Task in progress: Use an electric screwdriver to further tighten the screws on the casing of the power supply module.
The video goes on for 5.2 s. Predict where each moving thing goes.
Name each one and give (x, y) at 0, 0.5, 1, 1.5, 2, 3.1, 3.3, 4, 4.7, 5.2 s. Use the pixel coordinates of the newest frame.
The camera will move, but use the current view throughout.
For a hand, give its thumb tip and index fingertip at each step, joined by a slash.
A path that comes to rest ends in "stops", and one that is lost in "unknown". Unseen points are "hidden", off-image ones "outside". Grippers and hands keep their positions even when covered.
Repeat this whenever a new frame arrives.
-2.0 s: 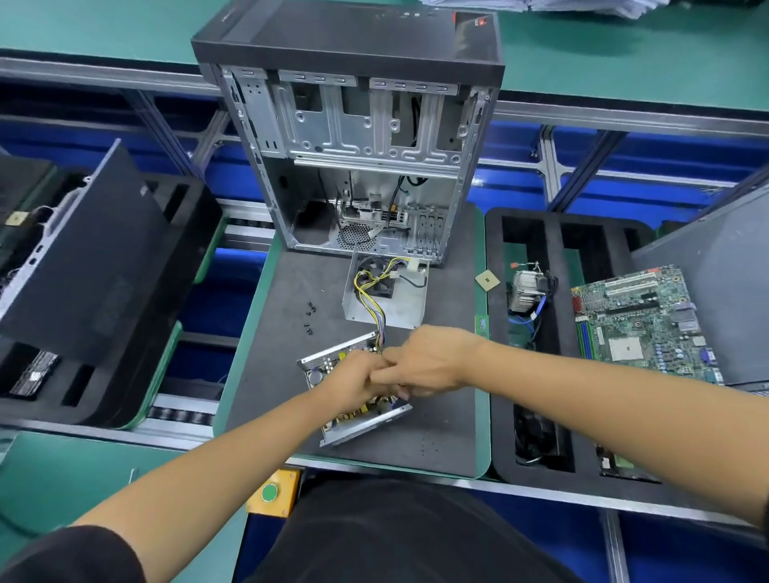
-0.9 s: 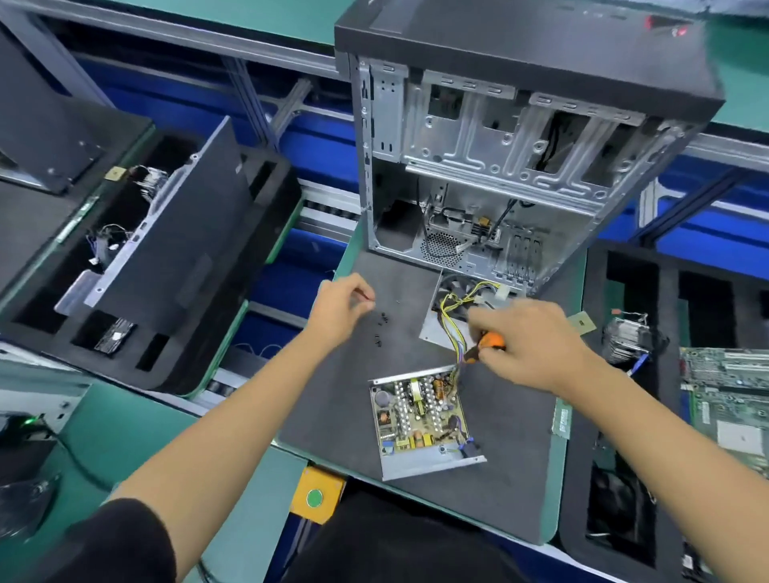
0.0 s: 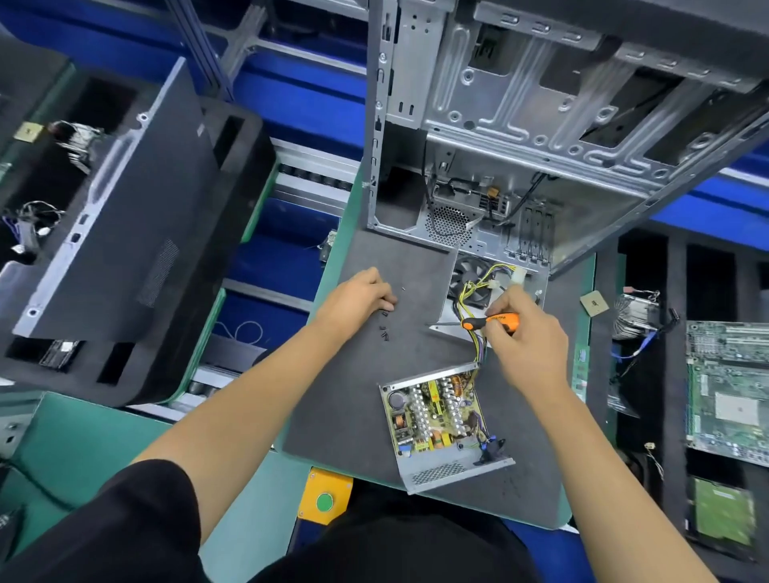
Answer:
orange and black screwdriver: (488, 323) (500, 330) (547, 344) (574, 338) (587, 351) (635, 353) (648, 359) (593, 369) (536, 362) (532, 362)
small screw: hidden hidden (461, 333) (487, 333) (489, 342) (553, 342) (566, 348) (534, 376) hidden hidden
left hand: (386, 306)/(380, 302) (386, 291)/(383, 293) (458, 339)/(455, 338) (484, 340)/(484, 334) (478, 346)/(494, 339) (503, 312)/(460, 302) (501, 303)/(471, 297) (457, 378)/(432, 365) (423, 392)/(466, 382) (430, 390)/(461, 385)
right hand: (493, 327)/(492, 318) (507, 334)/(508, 326) (556, 346)/(557, 339) (581, 337)/(589, 337) (598, 354)/(601, 348) (643, 357)/(655, 358) (656, 362)/(666, 362) (606, 371)/(608, 362) (544, 361)/(545, 358) (536, 359)/(543, 357)

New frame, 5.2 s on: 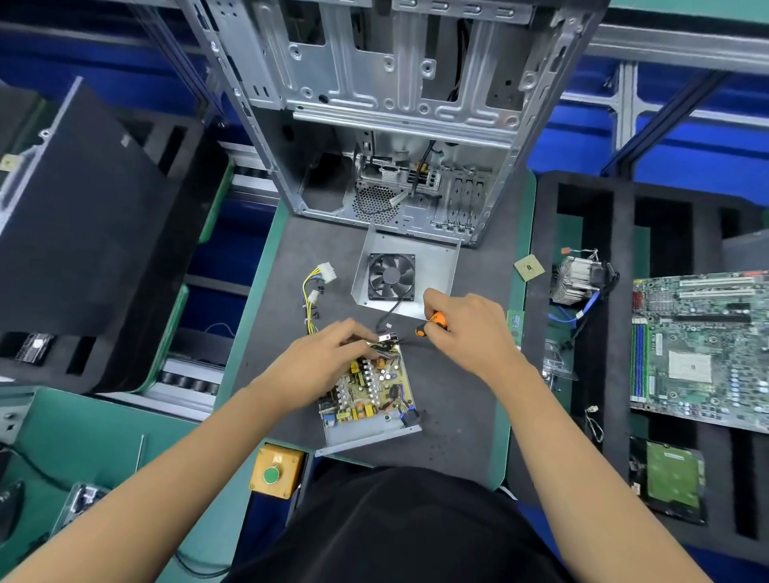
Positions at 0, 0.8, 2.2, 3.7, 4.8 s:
orange and black screwdriver: (430, 326) (394, 320) hidden hidden hidden
left hand: (344, 361)/(371, 354) (402, 354)/(388, 330) (395, 335)/(383, 329) (397, 330)/(388, 326) (399, 334)/(390, 328)
right hand: (434, 323)/(440, 320) (393, 328)/(397, 315) (379, 317)/(372, 313) (385, 321)/(396, 302) (393, 316)/(417, 315)

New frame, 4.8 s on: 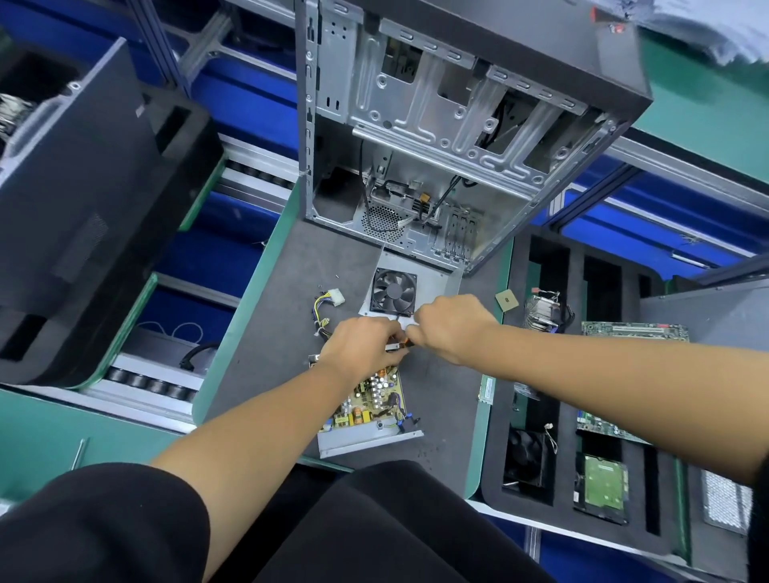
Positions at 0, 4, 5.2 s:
open power supply module: (367, 405) (389, 404) (390, 407)
right hand: (411, 328)/(432, 329) (402, 334)/(404, 317) (411, 332)/(412, 321)

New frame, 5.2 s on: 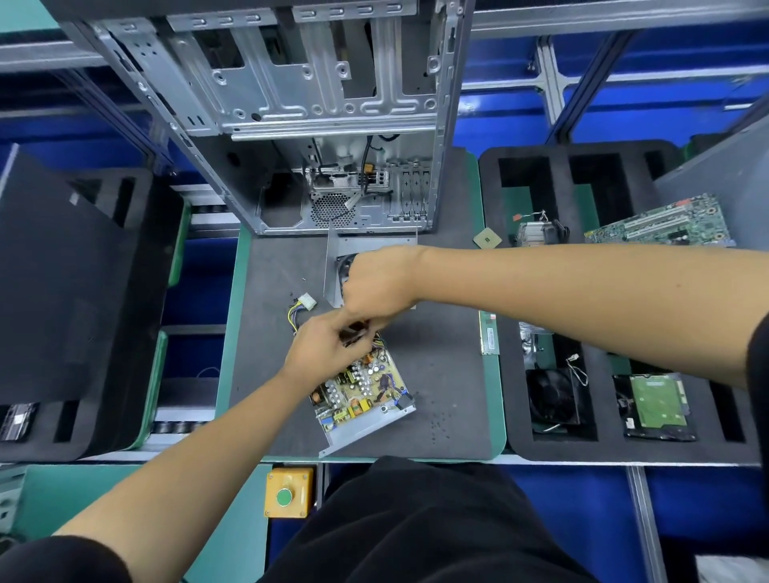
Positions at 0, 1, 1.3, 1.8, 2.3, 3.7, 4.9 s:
orange and black screwdriver: hidden (437, 301) (452, 325) (430, 342) stops
small black cooling fan: (345, 273) (345, 273) (345, 273) (345, 273) (345, 273) (352, 329) (337, 392)
left hand: (370, 332)/(371, 317) (353, 346)/(344, 330) (338, 365)/(324, 337) (338, 363)/(327, 349) (323, 382)/(318, 369) (342, 314)/(336, 309) (330, 428)/(326, 378)
right hand: (367, 313)/(365, 302) (447, 293)/(464, 290) (467, 325)/(470, 327) (431, 358)/(437, 334) (391, 409)/(381, 382) (449, 276)/(438, 282) (390, 402)/(379, 385)

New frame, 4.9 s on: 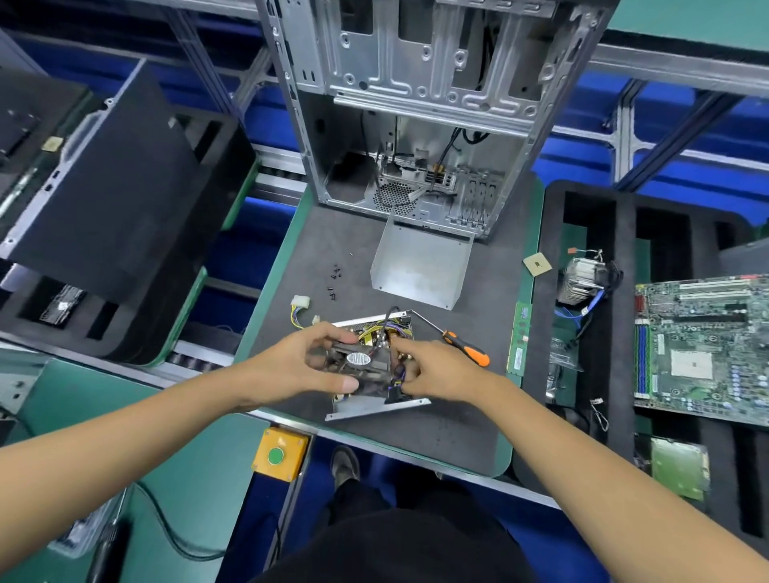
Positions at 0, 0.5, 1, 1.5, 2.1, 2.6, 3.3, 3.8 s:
open power supply module: (375, 375) (376, 365) (374, 357) (374, 359) (376, 369) stops
left hand: (353, 389)/(357, 343) (332, 386)/(379, 354) (354, 404)/(391, 396) (370, 405)/(398, 396) (395, 378)/(400, 353) (408, 358)/(413, 343) (424, 367)/(421, 367) (414, 370)/(404, 368)
right hand: (408, 387)/(402, 368) (402, 377)/(399, 371) (404, 384)/(397, 372) (407, 359)/(406, 375) (406, 387)/(405, 376) (416, 391)/(419, 380) (432, 391)/(417, 393) (442, 392)/(430, 396)

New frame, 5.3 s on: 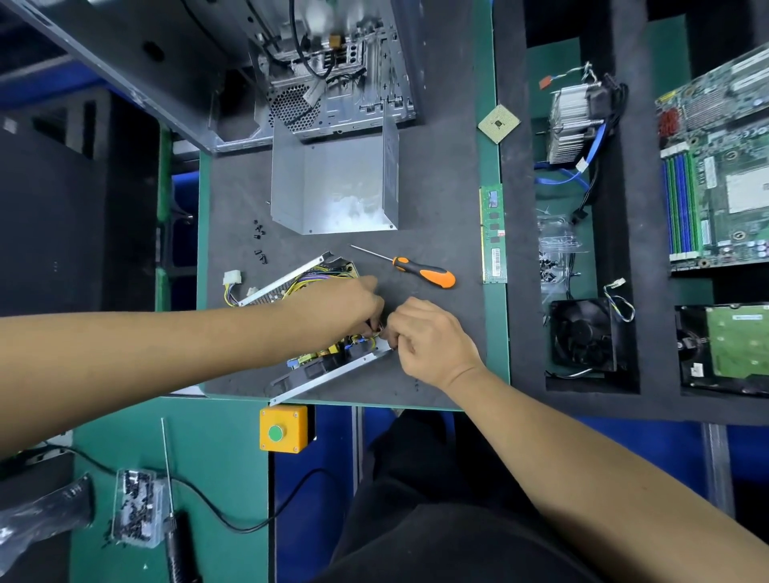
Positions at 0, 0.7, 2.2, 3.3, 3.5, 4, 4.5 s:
open power supply module: (318, 339) (322, 340) (296, 346) (290, 293) (314, 289) (318, 292) (301, 294)
small black cooling fan: (310, 371) (310, 371) (296, 377) (270, 298) (291, 295) (295, 297) (279, 299)
left hand: (370, 324)/(370, 322) (368, 332)/(369, 326) (257, 370)/(268, 334) (217, 262)/(233, 286) (208, 241)/(209, 243) (239, 215)/(245, 211) (239, 215)/(236, 220)
right hand: (405, 329)/(399, 342) (403, 341)/(392, 346) (364, 340)/(344, 331) (353, 272)/(349, 279) (355, 271)/(356, 280) (360, 270)/(363, 276) (336, 267)/(352, 277)

